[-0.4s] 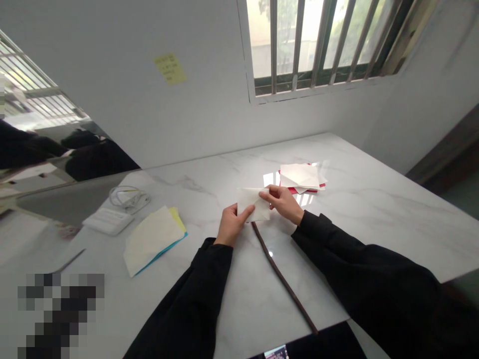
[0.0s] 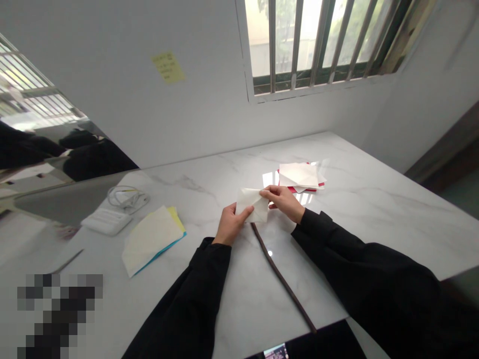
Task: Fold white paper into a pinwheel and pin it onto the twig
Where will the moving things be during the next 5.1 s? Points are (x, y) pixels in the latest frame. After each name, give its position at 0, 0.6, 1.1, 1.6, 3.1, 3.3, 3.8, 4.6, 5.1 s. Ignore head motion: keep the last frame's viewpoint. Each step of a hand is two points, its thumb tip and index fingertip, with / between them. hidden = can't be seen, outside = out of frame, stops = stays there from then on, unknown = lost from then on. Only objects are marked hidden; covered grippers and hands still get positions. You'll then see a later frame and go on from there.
folded white paper pinwheel: (253, 205) (256, 212) (254, 209) (253, 206) (216, 193) (219, 194) (241, 201) (252, 206) (254, 209)
small metal thumbtack: hidden hidden hidden hidden (247, 192) (246, 194) (271, 196) (263, 199) (258, 208)
left hand: (256, 206)/(253, 205) (258, 213)/(256, 214) (256, 209)/(254, 212) (256, 207)/(252, 211) (218, 196)/(216, 195) (221, 196)/(220, 196) (241, 202)/(241, 202) (254, 208)/(252, 210) (258, 209)/(257, 210)
right hand: (259, 191)/(262, 198) (263, 202)/(268, 204) (260, 205)/(267, 206) (259, 202)/(267, 203) (248, 197)/(247, 192) (247, 194)/(247, 195) (269, 194)/(273, 195) (262, 200)/(264, 200) (259, 210)/(258, 209)

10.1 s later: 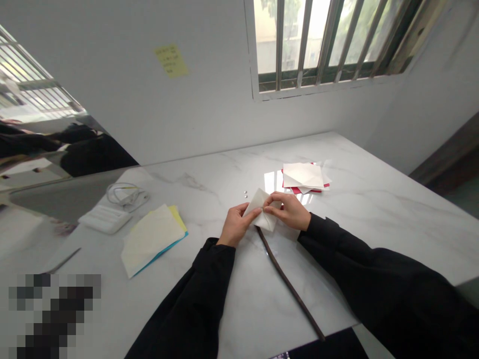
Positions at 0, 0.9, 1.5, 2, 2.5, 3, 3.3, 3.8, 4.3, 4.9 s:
folded white paper pinwheel: (260, 209) (263, 210) (264, 212) (264, 211) (261, 208) (263, 207) (269, 193) (268, 198) (271, 201) (272, 215)
brown twig: (287, 281) (287, 281) (287, 281) (287, 281) (287, 281) (287, 281) (287, 281) (260, 286) (237, 257) (252, 284)
small metal thumbtack: (263, 208) hidden hidden hidden (260, 208) (263, 207) (272, 192) (270, 196) hidden hidden
left hand: (263, 209)/(263, 208) (265, 208)/(263, 211) (265, 208)/(263, 212) (265, 209)/(263, 211) (260, 206)/(259, 204) (261, 206)/(261, 205) (243, 197)/(244, 199) (251, 217)/(253, 208) (261, 208)/(262, 198) (266, 215)/(266, 203)
right hand: (264, 209)/(266, 209) (263, 209)/(266, 197) (264, 208)/(268, 207) (264, 208)/(268, 207) (262, 208)/(262, 201) (262, 209)/(260, 203) (273, 192)/(271, 189) (271, 197)/(267, 197) (274, 201)/(267, 199) (271, 214)/(273, 210)

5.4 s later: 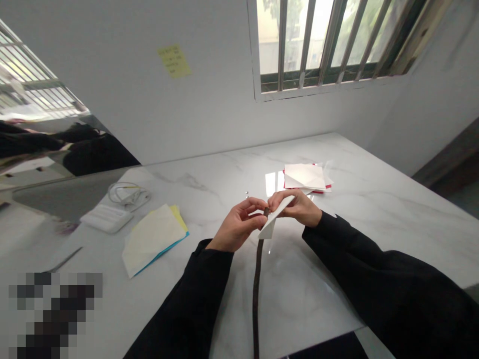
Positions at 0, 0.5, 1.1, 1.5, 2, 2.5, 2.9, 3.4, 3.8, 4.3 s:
folded white paper pinwheel: (274, 216) (270, 216) (266, 216) (253, 204) (239, 187) (247, 186) (255, 190) (261, 190) stops
brown twig: (256, 285) (254, 285) (250, 287) (269, 289) (280, 253) (268, 270) (262, 280) (253, 280) stops
small metal thumbtack: hidden hidden (267, 215) (253, 204) (239, 186) (246, 186) (255, 190) (262, 191) stops
left hand: (270, 219)/(266, 211) (267, 212)/(266, 211) (265, 214)/(262, 216) (252, 204)/(254, 198) (233, 195)/(233, 192) (254, 212)/(252, 204) (257, 216)/(253, 208) stops
right hand: (272, 215)/(273, 212) (271, 215)/(271, 210) (267, 218)/(264, 209) (267, 199)/(265, 192) (252, 226)/(254, 237) (259, 203)/(268, 226) (288, 180)/(278, 180) (284, 182)/(287, 204) (283, 184)/(279, 202) (283, 183)/(280, 202)

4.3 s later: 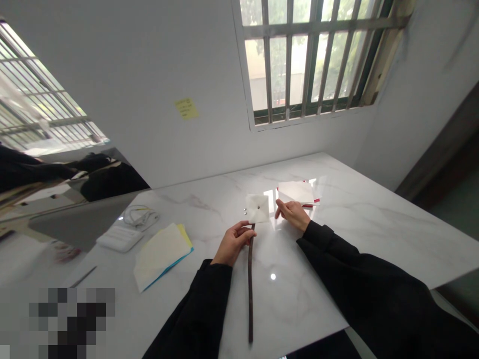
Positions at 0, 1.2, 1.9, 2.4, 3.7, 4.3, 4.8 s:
right hand: (276, 200)/(276, 216) (278, 198)/(276, 213) (279, 198)/(274, 195) (276, 201)/(280, 220) (273, 203)/(278, 225) (275, 200)/(272, 205) (272, 204)/(272, 216)

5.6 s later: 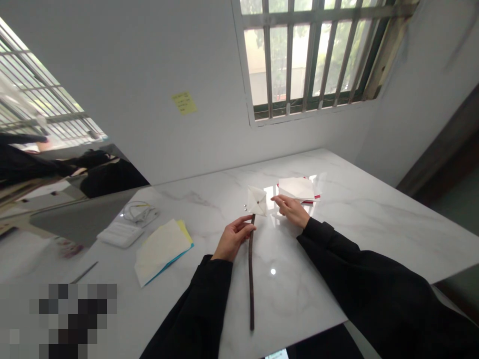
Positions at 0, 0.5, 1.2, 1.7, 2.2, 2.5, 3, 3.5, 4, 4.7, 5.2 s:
folded white paper pinwheel: (257, 201) (266, 207) (236, 198) (232, 212) (243, 218) (248, 221) (251, 219) (257, 207) (252, 219) (255, 222) (255, 223)
brown twig: (251, 272) (245, 280) (266, 254) (274, 263) (289, 277) (296, 282) (283, 293) (267, 287) stops
small metal thumbtack: (258, 201) (266, 208) (237, 198) (233, 212) (243, 219) (248, 221) (251, 219) (257, 207) (253, 219) (257, 223) (258, 222)
left hand: (255, 225)/(254, 217) (260, 231)/(260, 223) (248, 220)/(245, 217) (231, 214)/(231, 211) (242, 218)/(244, 211) (246, 221)/(248, 212) (248, 222)/(251, 214) (241, 215)/(243, 213) (252, 223)/(250, 213) (258, 227)/(255, 216) (258, 227)/(255, 217)
right hand: (275, 198)/(271, 202) (279, 193)/(275, 185) (257, 234)/(258, 244) (260, 259)/(263, 265) (257, 221)/(255, 226) (257, 221)/(259, 225) (258, 222)/(262, 225) (265, 208)/(269, 211) (262, 215)/(263, 210) (259, 226)/(255, 222) (259, 223)/(256, 218)

